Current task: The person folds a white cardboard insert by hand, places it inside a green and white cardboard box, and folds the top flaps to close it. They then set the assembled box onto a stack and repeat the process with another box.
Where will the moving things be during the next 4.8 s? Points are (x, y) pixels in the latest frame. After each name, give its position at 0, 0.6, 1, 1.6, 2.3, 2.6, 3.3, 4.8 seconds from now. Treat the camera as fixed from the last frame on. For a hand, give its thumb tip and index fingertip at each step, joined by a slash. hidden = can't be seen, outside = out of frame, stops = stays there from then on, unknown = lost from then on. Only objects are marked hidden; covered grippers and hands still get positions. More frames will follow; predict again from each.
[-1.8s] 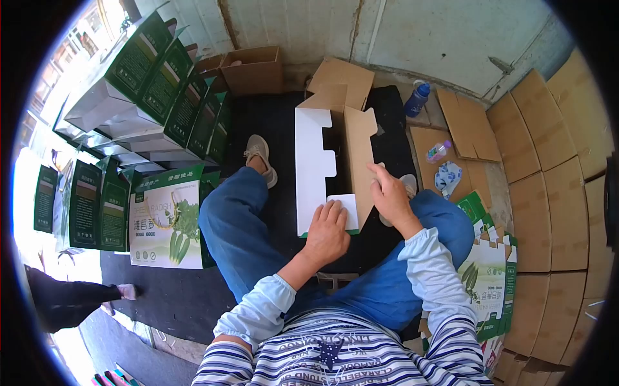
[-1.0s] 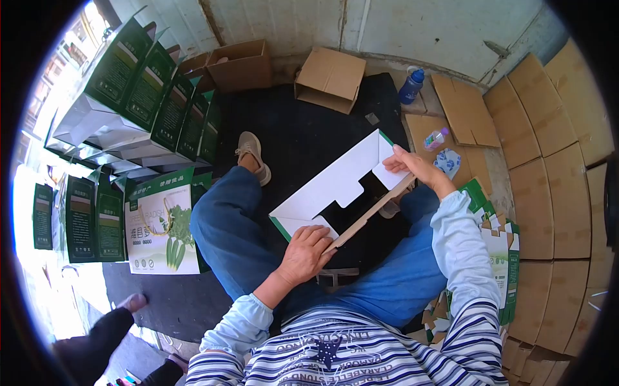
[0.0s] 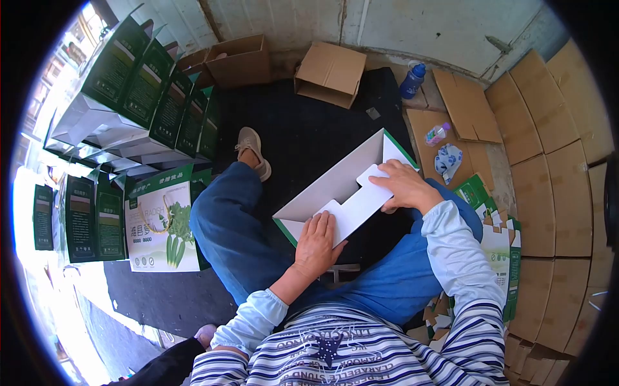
green and white cardboard box: (344, 191) (345, 195) (355, 215) (343, 174) (336, 190) (338, 193) (340, 195) (343, 199)
left hand: (343, 242)/(332, 216) (285, 221)/(272, 209) (288, 222)/(302, 230) (259, 215)/(263, 205) (265, 207)/(269, 201) (273, 213)/(275, 207) (272, 205)/(273, 197) (292, 204)/(289, 203)
right hand: (386, 208)/(373, 179) (407, 144)/(412, 139) (403, 146)/(401, 160) (422, 159)/(412, 165) (399, 170)/(400, 175) (380, 172)/(381, 171) outside/(523, 378) (392, 181)/(394, 161)

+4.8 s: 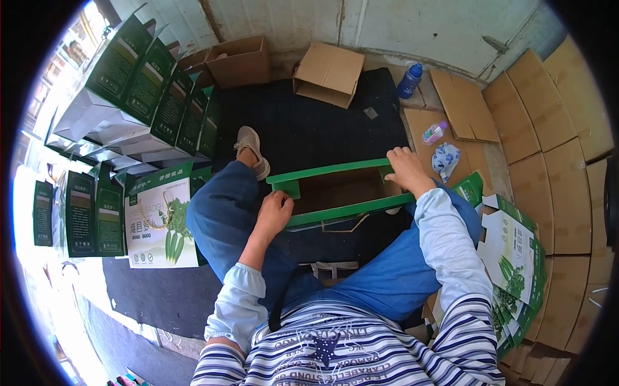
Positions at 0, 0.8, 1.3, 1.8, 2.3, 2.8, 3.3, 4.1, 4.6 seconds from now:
left hand: (290, 200)/(287, 199) (271, 205)/(269, 202) (281, 201)/(274, 189) (288, 201)/(283, 182) (286, 204)/(281, 185) (294, 199)/(283, 183) (292, 206)/(277, 179) (291, 211)/(284, 174) (292, 211)/(284, 174)
right hand: (389, 178)/(391, 158) (373, 192)/(376, 165) (372, 192)/(374, 166) (386, 191)/(378, 164) (388, 196)/(376, 164) (381, 193)/(377, 169) (381, 194)/(379, 171) (384, 180)/(388, 162) (390, 204)/(397, 191)

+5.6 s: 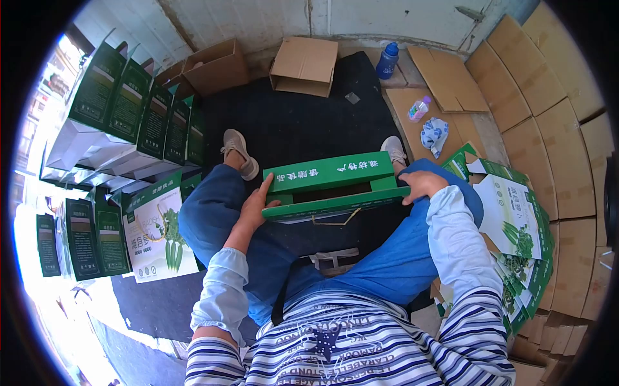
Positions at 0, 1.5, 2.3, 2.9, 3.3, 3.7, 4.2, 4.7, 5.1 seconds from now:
green and white cardboard box: (332, 187) (122, 120) (152, 244) (130, 234) (134, 230) stops
green and white cardboard box: (509, 210) (509, 210) (509, 210) (509, 210) (509, 210) (509, 210) (507, 214) (511, 199) (462, 120)
right hand: (407, 198)/(402, 179) (257, 27)/(240, 42) (159, 189)/(182, 203) (175, 204)/(186, 199) (350, 191)/(341, 172) (496, 227)/(495, 218) (495, 243)/(489, 244) (515, 225)/(514, 224) (515, 214)/(508, 205)

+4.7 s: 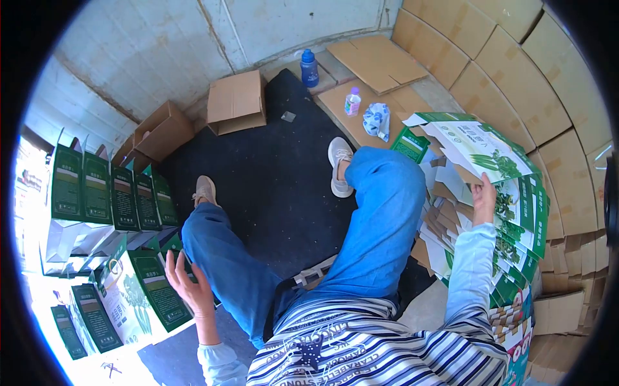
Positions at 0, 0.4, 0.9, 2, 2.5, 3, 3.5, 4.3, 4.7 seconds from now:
green and white cardboard box: (472, 150) (379, 96) (224, 164) (264, 193) (253, 193) (252, 182) (253, 185) (241, 195) (242, 190)
left hand: (192, 266)/(180, 254) (260, 175)/(261, 161) (174, 162)/(180, 148) (241, 201)/(232, 186) (241, 211)/(224, 180) (248, 197)/(232, 169) (251, 200)/(233, 173) (254, 196)/(238, 174) (256, 198)/(241, 185)
right hand: (484, 173)/(483, 173) (464, 165)/(454, 159) (332, 232)/(324, 258) (302, 197)/(300, 168) (282, 187)/(277, 163) (277, 182)/(274, 156) (221, 124)/(216, 120) (295, 251)/(293, 246) (272, 223)/(255, 205)

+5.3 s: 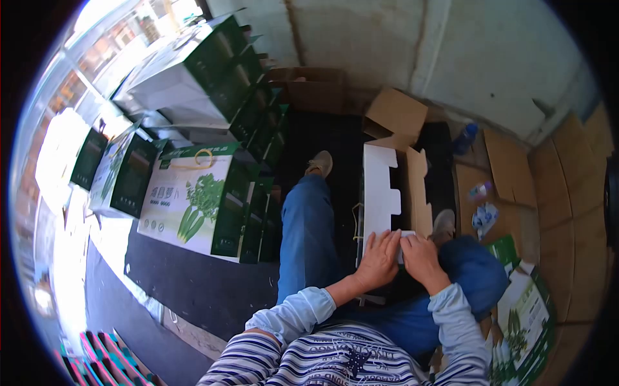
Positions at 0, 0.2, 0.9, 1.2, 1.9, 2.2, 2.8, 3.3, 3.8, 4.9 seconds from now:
green and white cardboard box: (395, 201) (388, 199) (381, 203) (387, 202) (388, 205) (387, 205) (383, 202) (380, 205) (381, 207) (390, 204)
left hand: (394, 263)/(398, 233) (405, 263)/(401, 231) (416, 265)/(405, 240) (412, 266)/(405, 239) (412, 262)/(406, 240) (415, 266)/(406, 241) (415, 263)/(406, 241) (407, 253)/(400, 238) (406, 256)/(399, 242) (354, 250)/(367, 240)
right hand: (406, 250)/(404, 244) (405, 252)/(405, 250) (427, 255)/(426, 250) (430, 251)/(426, 246) (424, 254)/(421, 250) (424, 255)/(421, 251) (422, 253)/(419, 250) (431, 250)/(429, 247) unknown

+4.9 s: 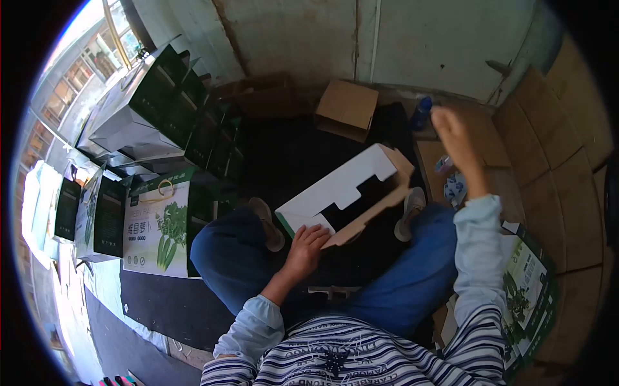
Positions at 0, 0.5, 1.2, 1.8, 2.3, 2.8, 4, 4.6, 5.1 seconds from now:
green and white cardboard box: (343, 196) (348, 198) (343, 199) (344, 201) (345, 201) (350, 211) (356, 234) (342, 182) (343, 208)
left hand: (317, 248)/(328, 235) (315, 223)/(309, 210) (334, 236)/(324, 212) (335, 237)/(326, 217) (283, 204)/(277, 202) (277, 207)/(294, 215) (291, 221)/(303, 230) (265, 209)/(274, 200) (284, 215)/(285, 213)
right hand: (436, 116)/(432, 110) (409, 169)/(407, 187) (380, 218)/(375, 191) (380, 223)/(375, 197) (402, 168)/(406, 165) (403, 164)/(399, 172) (407, 186)/(402, 189) (417, 171)/(406, 179) (401, 190)/(399, 198)

